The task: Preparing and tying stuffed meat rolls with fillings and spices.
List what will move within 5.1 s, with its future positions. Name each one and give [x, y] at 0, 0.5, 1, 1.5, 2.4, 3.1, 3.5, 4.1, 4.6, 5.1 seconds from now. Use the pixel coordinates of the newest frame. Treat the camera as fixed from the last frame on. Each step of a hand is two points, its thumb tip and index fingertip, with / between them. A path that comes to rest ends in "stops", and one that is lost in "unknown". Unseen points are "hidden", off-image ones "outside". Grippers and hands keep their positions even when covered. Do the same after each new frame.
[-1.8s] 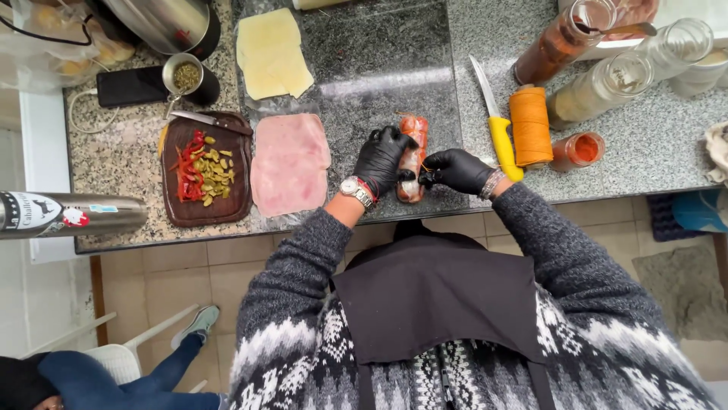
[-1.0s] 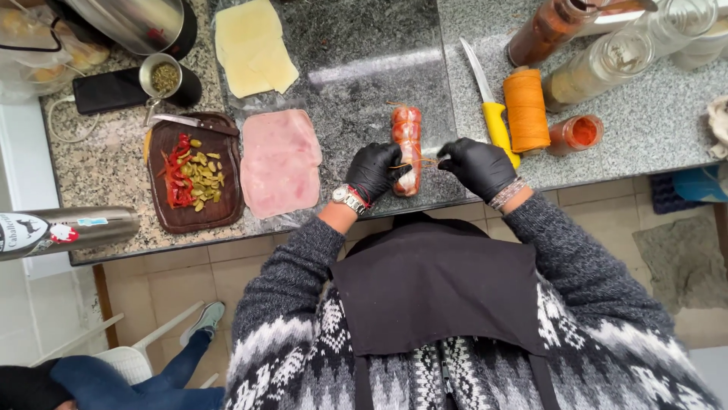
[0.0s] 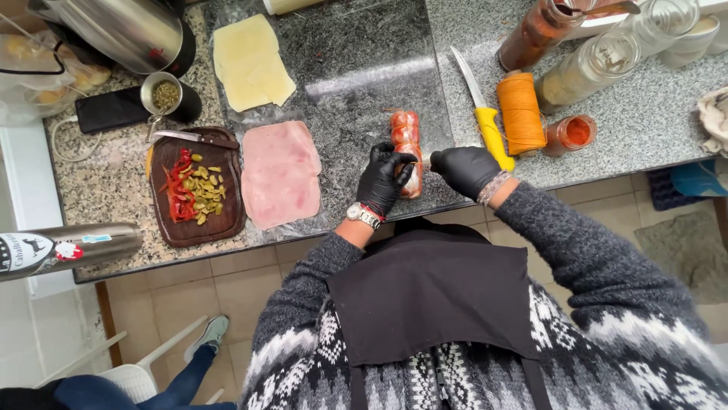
stuffed meat roll: [406, 151] [406, 147] [404, 143] [404, 151] [411, 146] [422, 146] [422, 146] [428, 158] [406, 131] [391, 131]
strand of orange twine: [420, 165] [423, 165] [403, 160] [401, 179] [402, 183] [440, 119] [411, 84] [427, 165] [420, 143] [416, 137]
left hand: [410, 168]/[412, 159] [414, 171]/[411, 159] [401, 151]/[395, 144] [419, 179]/[410, 157] [422, 170]/[434, 151] [417, 120]/[428, 127] [426, 88]/[399, 61] [426, 162]/[427, 125] [427, 166]/[397, 114] [410, 165]/[384, 126]
right hand: [440, 165]/[436, 161] [438, 171]/[444, 164] [400, 188]/[393, 173] [404, 213]/[398, 204] [402, 217]/[393, 209] [456, 122]/[457, 127] [440, 165]/[444, 163] [422, 159]/[420, 127] [430, 177]/[431, 130] [427, 165]/[418, 121]

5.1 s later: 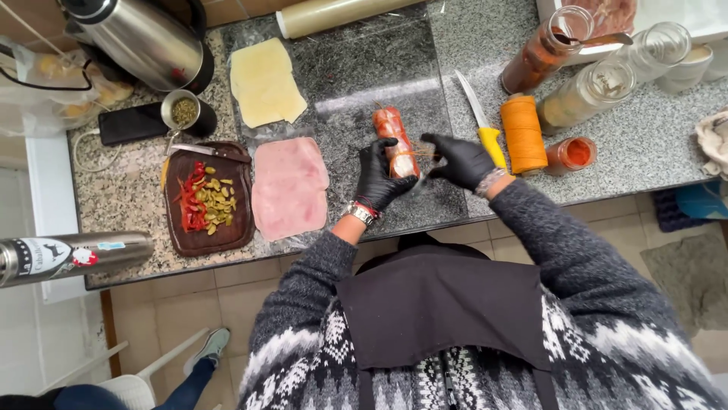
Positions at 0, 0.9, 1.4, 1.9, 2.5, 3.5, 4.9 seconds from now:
strand of orange twine: [420, 151] [426, 139] [428, 124] [435, 158] [435, 158] [423, 158] [427, 175]
left hand: [414, 178]/[389, 140] [410, 174]/[401, 141] [404, 178]/[402, 146] [418, 176]/[410, 138] [406, 189]/[397, 179] [385, 181]/[382, 163] [417, 180]/[410, 150]
right hand: [431, 179]/[422, 136] [453, 153]/[454, 120] [461, 79]/[476, 89] [453, 151]/[475, 117] [452, 150]/[476, 145] [426, 161]/[426, 153] [432, 166]/[429, 143]

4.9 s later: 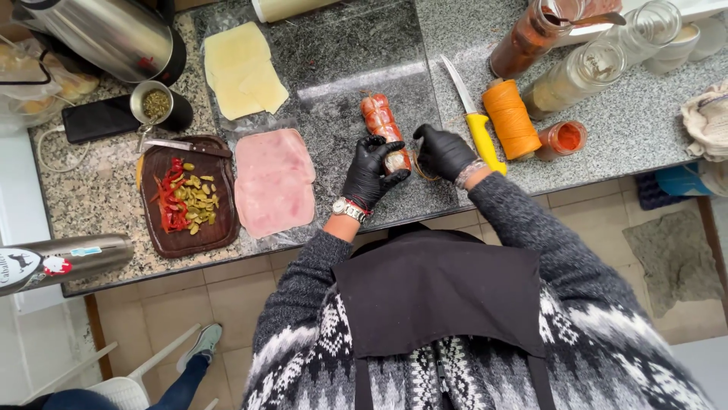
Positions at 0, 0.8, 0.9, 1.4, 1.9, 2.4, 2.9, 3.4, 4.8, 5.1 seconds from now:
stuffed meat roll: [386, 134] [389, 137] [389, 138] [392, 129] [388, 130] [387, 132] [392, 140] [405, 129] [385, 145] [390, 144]
strand of orange twine: [417, 167] [427, 174] [424, 175] [420, 174] [417, 174] [431, 175] [415, 185] [433, 62] [397, 122] [398, 125]
left hand: [407, 174]/[400, 143] [412, 170]/[387, 137] [409, 171]/[380, 150] [413, 174]/[414, 142] [409, 169]/[412, 143] [403, 175]/[408, 148] [391, 202]/[412, 157] [420, 119]/[426, 119] [377, 125]/[381, 127] [380, 122]/[388, 128]
right hand: [422, 158]/[418, 134] [423, 160]/[423, 154] [420, 162]/[421, 156] [410, 184]/[400, 161] [428, 184]/[422, 180] [451, 168]/[448, 161] [425, 198]/[423, 192] [464, 35]/[450, 33] [405, 111]/[396, 118] [393, 141]/[393, 126]

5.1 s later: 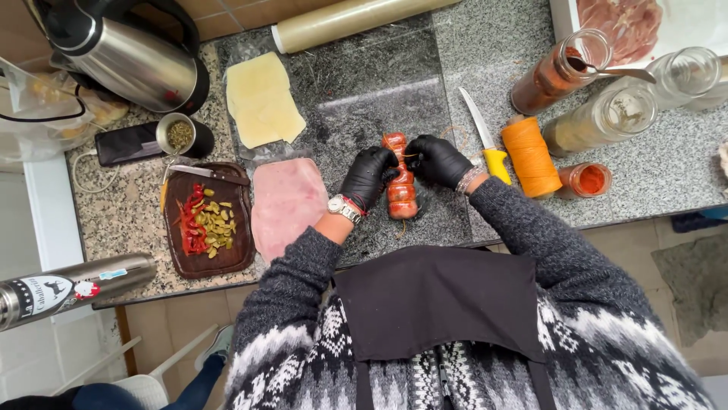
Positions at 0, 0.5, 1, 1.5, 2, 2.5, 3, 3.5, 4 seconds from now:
stuffed meat roll: [399, 175] [403, 179] [412, 188] [400, 185] [395, 186] [390, 173] [407, 211] [406, 222] [401, 221]
strand of orange twine: [408, 156] [406, 129] [416, 130] [407, 190] [408, 225] [403, 209] [403, 159] [417, 159] [433, 159]
left hand: [389, 155]/[397, 160] [412, 158]/[394, 142] [425, 187]/[418, 152] [409, 152]/[400, 138] [396, 148]/[388, 148] [370, 141]/[370, 133] [417, 258]/[425, 241] [419, 186]/[407, 158] [406, 171]/[416, 177]
right hand: [403, 171]/[403, 156] [412, 112]/[410, 105] [429, 100]/[426, 101] [409, 204]/[405, 205] [410, 236]/[409, 238] [412, 222]/[418, 226] [406, 182]/[411, 174] [403, 182]/[403, 168] [475, 171]/[472, 139]

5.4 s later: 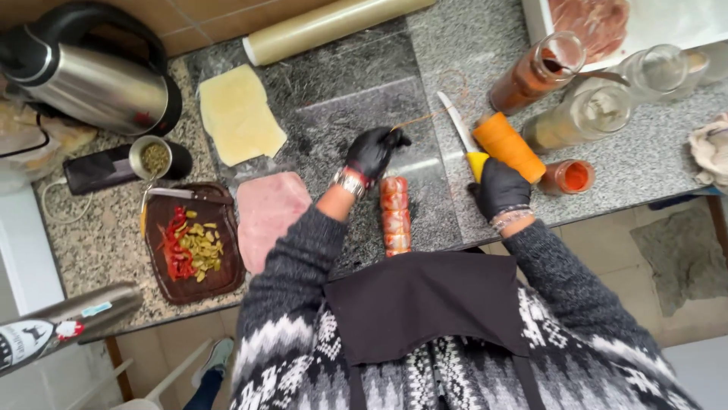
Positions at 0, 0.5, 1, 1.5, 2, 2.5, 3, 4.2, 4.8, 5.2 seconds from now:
yellow-handled knife: [473, 153] [473, 200] [415, 140] [420, 124] [426, 138] stops
strand of orange twine: [412, 121] [390, 142] [393, 157] [385, 170] [385, 172] [381, 172] [389, 172] [384, 171] [389, 167] [388, 175]
left hand: [400, 138]/[404, 139] [394, 113]/[393, 103] [400, 132]/[395, 126] [398, 110]/[373, 43] [383, 144]/[379, 142] [382, 145]/[384, 142] [370, 148]/[382, 150] [380, 168]/[382, 159] [384, 171]/[383, 165] [384, 183]/[385, 180]
right hand: [468, 185]/[486, 172] [483, 215]/[491, 209] [425, 164]/[434, 149] [432, 157]/[444, 141] [414, 173]/[414, 154] [386, 188]/[392, 176] [395, 161]/[394, 154] [396, 173]/[388, 166] [393, 170]/[392, 159] [391, 163]/[391, 157]

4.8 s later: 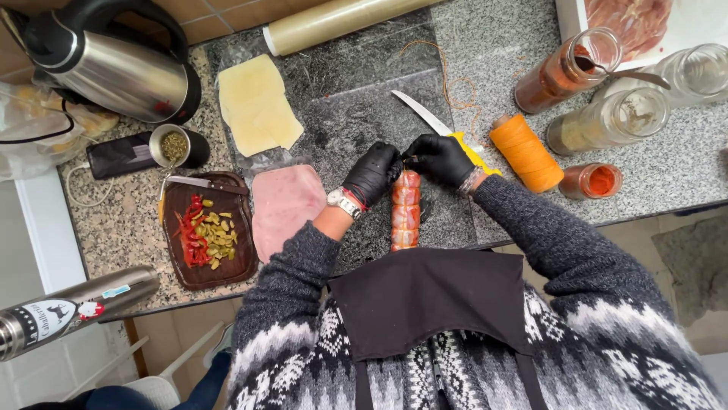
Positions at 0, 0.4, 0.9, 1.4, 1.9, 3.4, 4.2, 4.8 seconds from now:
strand of orange twine: [403, 163] [401, 170] [400, 170] [409, 166] [410, 167] [411, 168] stops
left hand: [398, 166]/[397, 160] [397, 179]/[398, 175] [391, 175]/[388, 176] [410, 151]/[404, 144] [403, 174]/[403, 165] [405, 162]/[404, 157] [408, 153]/[402, 151] [414, 170]/[413, 166]
right hand: [407, 166]/[406, 154] [406, 158]/[406, 152] [407, 162]/[406, 161] [409, 168]/[410, 163] [417, 162]/[413, 156] [412, 163]/[417, 162] [418, 180]/[419, 170] [457, 169]/[476, 150]

